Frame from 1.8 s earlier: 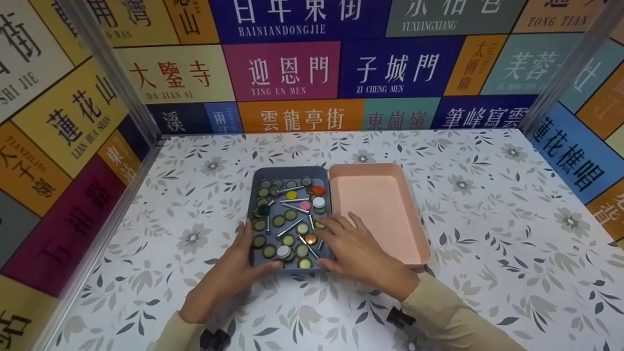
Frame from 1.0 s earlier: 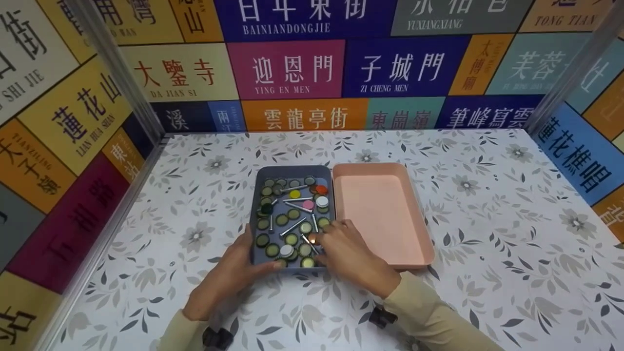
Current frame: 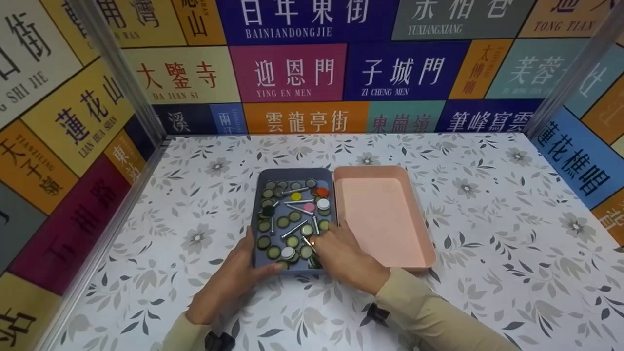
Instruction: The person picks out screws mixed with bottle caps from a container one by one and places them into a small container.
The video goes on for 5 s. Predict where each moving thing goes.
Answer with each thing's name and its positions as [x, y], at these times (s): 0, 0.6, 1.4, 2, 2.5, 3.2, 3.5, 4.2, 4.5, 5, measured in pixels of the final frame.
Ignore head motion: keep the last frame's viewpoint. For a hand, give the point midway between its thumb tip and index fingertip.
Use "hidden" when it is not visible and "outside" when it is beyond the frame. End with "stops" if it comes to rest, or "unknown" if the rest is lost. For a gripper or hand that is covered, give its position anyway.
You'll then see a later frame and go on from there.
long silver screw: [311, 246] [310, 244] [308, 239] [305, 237] [313, 227] [333, 212] [339, 205] [349, 191] [356, 189] [363, 187]
right hand: [326, 245] [329, 246] [329, 243] [330, 226] [341, 215] [354, 204] [359, 198] [370, 186] [374, 183] [382, 180]

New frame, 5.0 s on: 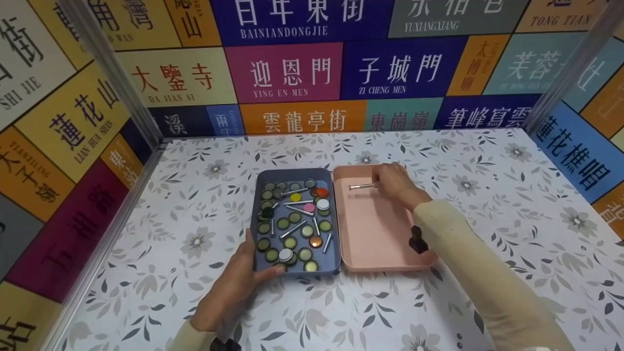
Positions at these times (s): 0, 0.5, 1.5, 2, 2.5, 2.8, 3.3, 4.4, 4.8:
right hand: [381, 179] [380, 178] [382, 180] [381, 183] [381, 185] [380, 184] [375, 184] [348, 198] [337, 205]

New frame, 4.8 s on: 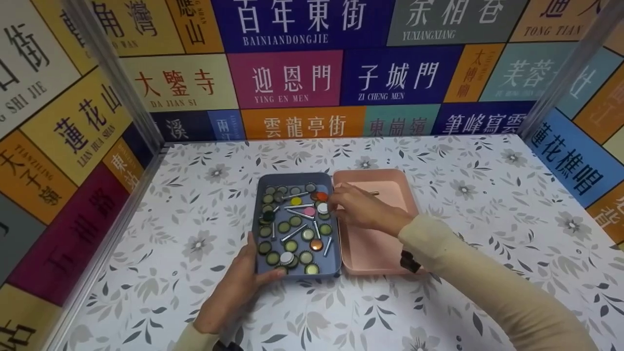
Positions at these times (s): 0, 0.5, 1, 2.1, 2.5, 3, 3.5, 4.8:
short silver screw: [328, 247] [328, 247] [328, 247] [328, 247] [327, 250] [327, 252] [326, 251] [320, 236]
right hand: [337, 209] [326, 225] [326, 235] [332, 232] [325, 237] [328, 242] [321, 238] [328, 230]

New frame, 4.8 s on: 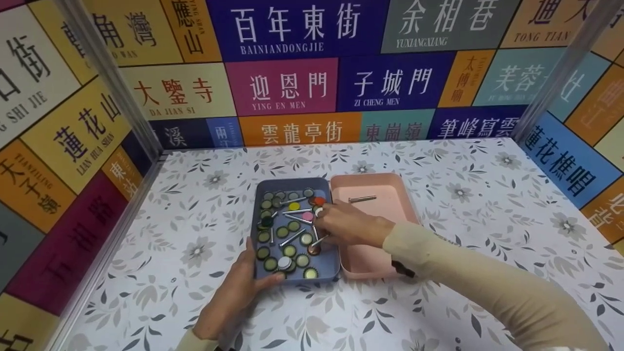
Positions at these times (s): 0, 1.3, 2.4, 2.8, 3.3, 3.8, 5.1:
short silver screw: [319, 241] [348, 205] [357, 203] stops
right hand: [327, 234] [358, 199] [368, 196] [369, 200] [368, 200] [359, 196] [327, 197]

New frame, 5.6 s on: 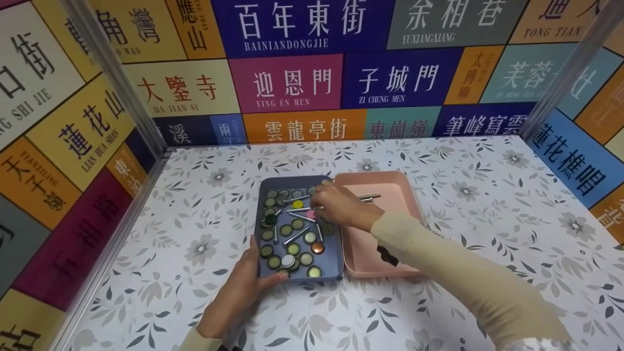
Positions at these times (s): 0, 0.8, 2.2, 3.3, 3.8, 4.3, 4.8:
right hand: [319, 206] [310, 217] [309, 221] [308, 227] [314, 232] [316, 236] [322, 228]

